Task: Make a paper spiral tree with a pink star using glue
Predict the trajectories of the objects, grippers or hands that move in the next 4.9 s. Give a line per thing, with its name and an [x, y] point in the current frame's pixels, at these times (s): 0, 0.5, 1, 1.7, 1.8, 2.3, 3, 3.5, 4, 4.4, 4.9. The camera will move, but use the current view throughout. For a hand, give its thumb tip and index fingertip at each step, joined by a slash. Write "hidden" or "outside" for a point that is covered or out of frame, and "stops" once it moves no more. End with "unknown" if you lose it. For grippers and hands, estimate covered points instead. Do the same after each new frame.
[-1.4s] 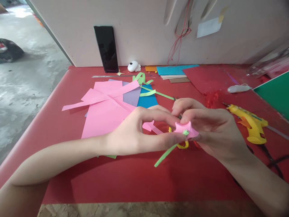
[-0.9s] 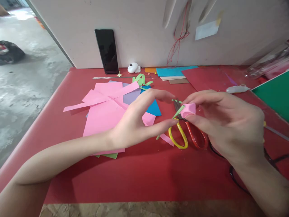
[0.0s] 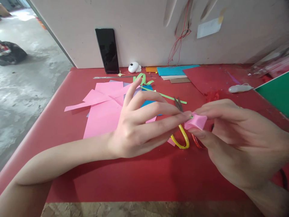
pink paper star on green stem: [195, 122] [194, 122] [193, 119] [192, 117] [191, 117] [188, 115] [171, 106] [171, 104] [171, 108] [170, 105] [174, 113]
left hand: [170, 125]/[190, 124] [174, 119]/[184, 123] [171, 120]/[189, 120] [172, 120]/[184, 124] [171, 119]/[183, 124] [172, 118]/[181, 122] [183, 113]/[169, 102] [177, 105]/[175, 96] [179, 109]/[174, 105] [177, 104]/[173, 106] [184, 113]/[174, 113]
right hand: [182, 124]/[192, 120] [183, 122]/[191, 122] [181, 122]/[191, 114] [179, 121]/[193, 113] [178, 122]/[192, 114] [177, 119]/[189, 111] [162, 122]/[160, 128] [159, 124]/[161, 131] [160, 127]/[163, 136] [168, 124]/[183, 143] [180, 120]/[183, 130]

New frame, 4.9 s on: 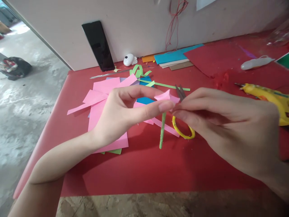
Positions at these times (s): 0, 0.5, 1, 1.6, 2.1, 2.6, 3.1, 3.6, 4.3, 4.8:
pink paper star on green stem: [167, 101] [166, 101] [168, 102] [173, 110] [175, 112] [174, 111] [177, 114] [179, 122] [175, 120] [175, 120]
left hand: [175, 100]/[167, 102] [172, 98]/[166, 101] [178, 100]/[170, 105] [182, 109]/[173, 112] [181, 110]/[175, 113] [179, 106]/[176, 112] [185, 113]/[176, 115] [191, 123]/[178, 122] [184, 122]/[176, 119] [183, 120]/[174, 117]
right hand: [175, 109]/[179, 120] [196, 80]/[208, 92] [186, 98]/[177, 93] [189, 97]/[185, 110] [206, 78]/[208, 91] unknown

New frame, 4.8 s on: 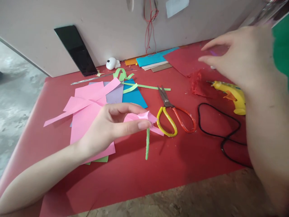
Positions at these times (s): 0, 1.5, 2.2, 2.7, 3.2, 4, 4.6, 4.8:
pink paper star on green stem: [147, 122] [143, 115] [151, 138] [154, 146] [149, 120] [139, 110] stops
left hand: [153, 122]/[148, 119] [147, 114]/[145, 112] [163, 139]/[148, 135] [159, 141]/[154, 152] [146, 139]/[152, 81] [140, 99]/[151, 112] [144, 106]/[131, 127] [145, 107]/[141, 123]
right hand: [199, 59]/[199, 55] [173, 75]/[170, 83] [144, 126]/[140, 131] [148, 122]/[140, 132] [150, 116]/[147, 128] [138, 123]/[138, 135] [134, 124]/[139, 137] [135, 122]/[139, 136]

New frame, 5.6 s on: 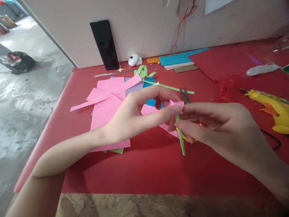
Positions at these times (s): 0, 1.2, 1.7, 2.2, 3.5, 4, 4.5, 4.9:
pink paper star on green stem: [177, 110] [179, 114] [189, 114] [188, 140] [184, 123] [180, 137] [184, 141] [182, 117]
left hand: [185, 104]/[178, 111] [187, 115]/[187, 117] [184, 106]/[183, 102] [181, 136]/[169, 142] [173, 121]/[168, 122] [171, 120]/[161, 128] [172, 129]/[166, 136] [172, 117]/[167, 121]

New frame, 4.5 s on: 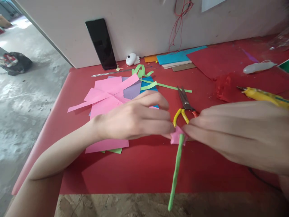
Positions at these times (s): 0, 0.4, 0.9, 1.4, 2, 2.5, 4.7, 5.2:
pink paper star on green stem: [180, 140] [178, 116] [172, 116] [189, 89] [192, 89] [179, 94] hidden [190, 61]
curled green paper strip: [139, 71] [139, 71] [139, 71] [139, 71] [139, 71] [139, 71] [146, 71] [155, 97]
left hand: [168, 128]/[163, 135] [168, 117]/[163, 120] [158, 110]/[159, 123] [182, 112]/[182, 130] [193, 120]/[188, 131] [170, 99]/[167, 107] [138, 71]/[142, 68] [146, 100]/[147, 97]
right hand: [209, 134]/[193, 135] [195, 107]/[196, 126] [183, 113]/[182, 124] [199, 85]/[195, 92] [172, 103]/[174, 112] [167, 108]/[168, 111] outside [181, 83]/[181, 90]

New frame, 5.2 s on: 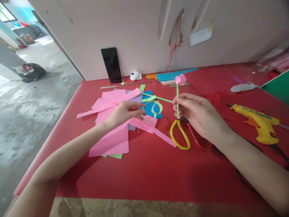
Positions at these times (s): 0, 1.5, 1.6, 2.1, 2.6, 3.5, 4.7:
pink paper star on green stem: [179, 84] [181, 84] [182, 83] [180, 84] [169, 94] [180, 86] [165, 107]
curled green paper strip: [154, 109] [160, 108] [160, 108] [154, 111] [156, 118] stops
left hand: [146, 111]/[147, 109] [158, 106]/[156, 108] [158, 109]/[154, 112] [144, 114]/[144, 116] [142, 118]/[149, 122] [150, 124]/[154, 116] [153, 109]/[156, 110]
right hand: [173, 99]/[174, 104] [173, 98]/[173, 102] [174, 98]/[174, 101] [173, 99]/[170, 103] [167, 104]/[165, 110] [170, 101]/[170, 101] [153, 115]/[159, 114]

